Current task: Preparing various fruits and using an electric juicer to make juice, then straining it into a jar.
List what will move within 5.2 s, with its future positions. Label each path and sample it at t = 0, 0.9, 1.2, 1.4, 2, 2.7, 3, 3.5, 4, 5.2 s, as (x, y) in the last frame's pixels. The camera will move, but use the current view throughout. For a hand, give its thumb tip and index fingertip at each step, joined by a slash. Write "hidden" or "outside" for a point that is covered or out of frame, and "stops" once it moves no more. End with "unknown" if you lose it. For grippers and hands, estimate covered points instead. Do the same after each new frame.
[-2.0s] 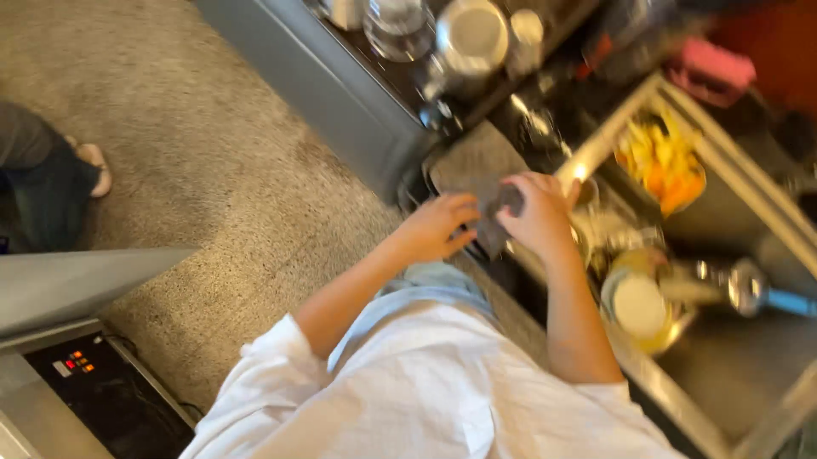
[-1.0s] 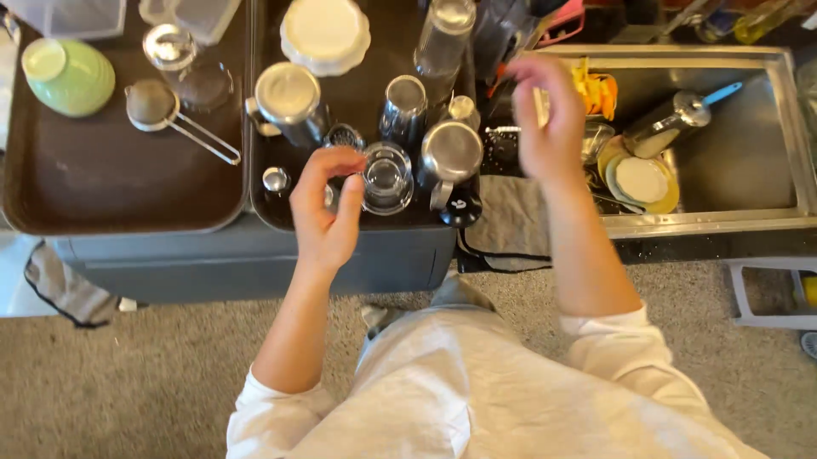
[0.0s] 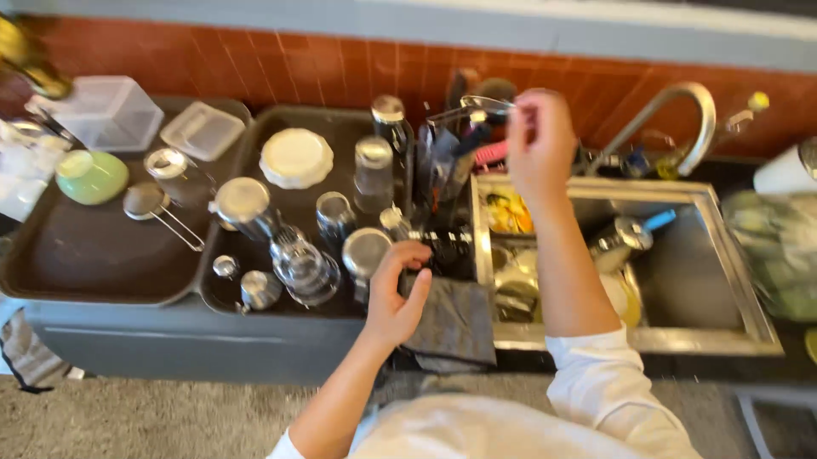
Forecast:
metal mesh strainer: (483, 107) outside outside outside outside hidden hidden outside outside outside
left hand: (428, 275)/(425, 256) outside outside outside outside unknown
right hand: (515, 112)/(521, 110) outside outside outside outside unknown

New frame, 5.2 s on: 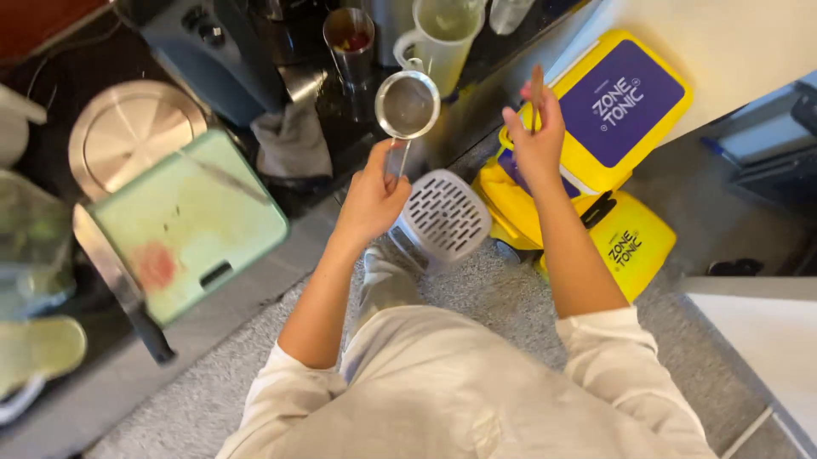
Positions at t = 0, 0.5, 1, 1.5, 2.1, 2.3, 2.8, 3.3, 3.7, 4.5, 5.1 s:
metal mesh strainer: (407, 105) (423, 20) (420, 12) (408, 6) (412, 6) (412, 8) (415, 10) (420, 8) (414, 4) stops
small wooden spoon: (536, 97) (478, 40) (488, 42) outside (427, 3) (430, 5) (432, 1) (491, 5) outside outside outside
left hand: (401, 184)/(395, 153) (384, 80)/(384, 47) (390, 59)/(379, 37) (390, 44)/(381, 31) (393, 42)/(385, 31) (394, 43)/(386, 30) (393, 44)/(387, 31) (394, 45)/(388, 33) (392, 41)/(386, 30) stops
right hand: (504, 116)/(526, 89) (454, 64)/(474, 34) (465, 56)/(472, 44) (415, 7)/outside (434, 8)/outside (438, 11)/outside (435, 15)/outside (476, 17)/outside (434, 6)/outside (431, 5)/outside (428, 9)/outside

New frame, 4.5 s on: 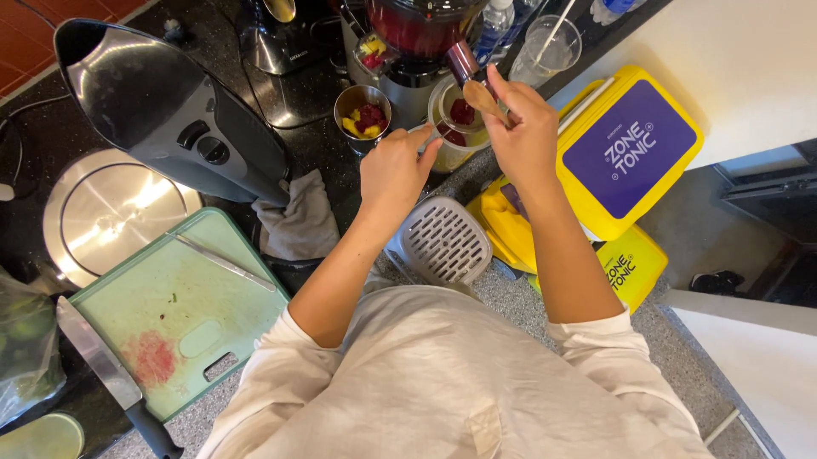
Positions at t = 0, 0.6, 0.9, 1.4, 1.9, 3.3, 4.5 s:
small wooden spoon: (490, 106) (480, 107) (479, 111) (487, 110) (521, 120) (497, 127) (492, 128)
right hand: (487, 108)/(489, 66) (484, 112)/(489, 62) (484, 111)/(488, 63) (482, 115)/(502, 59) (538, 137)/(542, 129) (493, 131)/(503, 127) (490, 131)/(498, 126)

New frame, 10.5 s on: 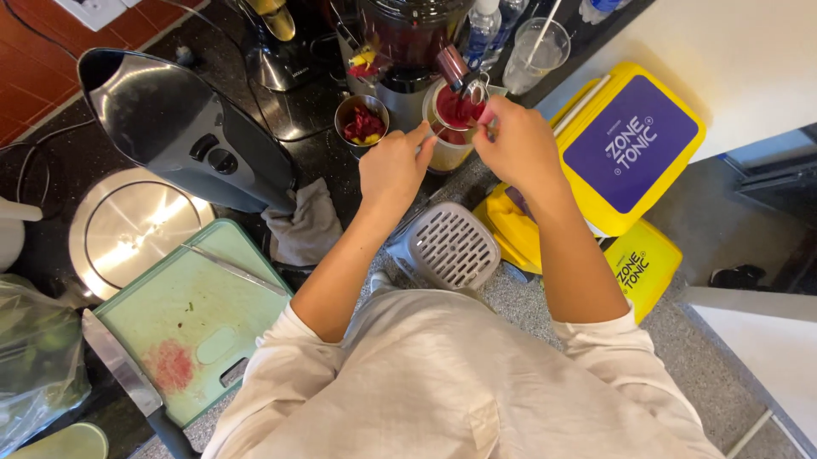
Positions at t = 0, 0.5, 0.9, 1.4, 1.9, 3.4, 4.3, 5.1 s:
metal mesh strainer: (460, 105) (461, 102) (463, 102) (453, 101) (444, 97) (460, 102) (430, 105) (430, 105)
small wooden spoon: (480, 122) (480, 118) (486, 116) (472, 122) (464, 112) (497, 124) (462, 134) (462, 134)
left hand: (432, 136)/(424, 118) (434, 137)/(426, 120) (436, 137)/(429, 119) (431, 135)/(424, 118) (429, 137)/(421, 116) (432, 137)/(426, 115) outside outside
right hand: (479, 122)/(488, 118) (479, 121)/(488, 117) (483, 123)/(491, 119) (483, 133)/(487, 120) (504, 111)/(498, 108) (491, 122)/(500, 104) (518, 157)/(551, 87) outside

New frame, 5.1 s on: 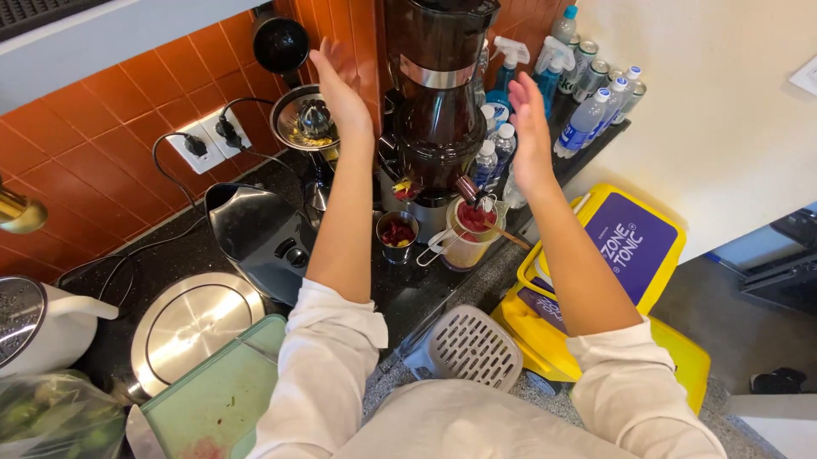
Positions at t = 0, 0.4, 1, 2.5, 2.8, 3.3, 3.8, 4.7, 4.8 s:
left hand: (325, 53)/(338, 35) (377, 87)/(381, 106) (387, 94)/(386, 112) (386, 100)/(385, 111) (386, 98)/(387, 108) (387, 97)/(386, 107) (387, 96)/(387, 112) (381, 100)/(385, 97) (383, 101)/(387, 100)
right hand: (526, 106)/(525, 73) (489, 97)/(479, 81) (440, 163)/(478, 93) (572, 85)/(518, 80) (595, 83)/(528, 75) (512, 111)/(495, 74) (598, 86)/(538, 66) (451, 165)/(479, 104) (446, 166)/(476, 103)

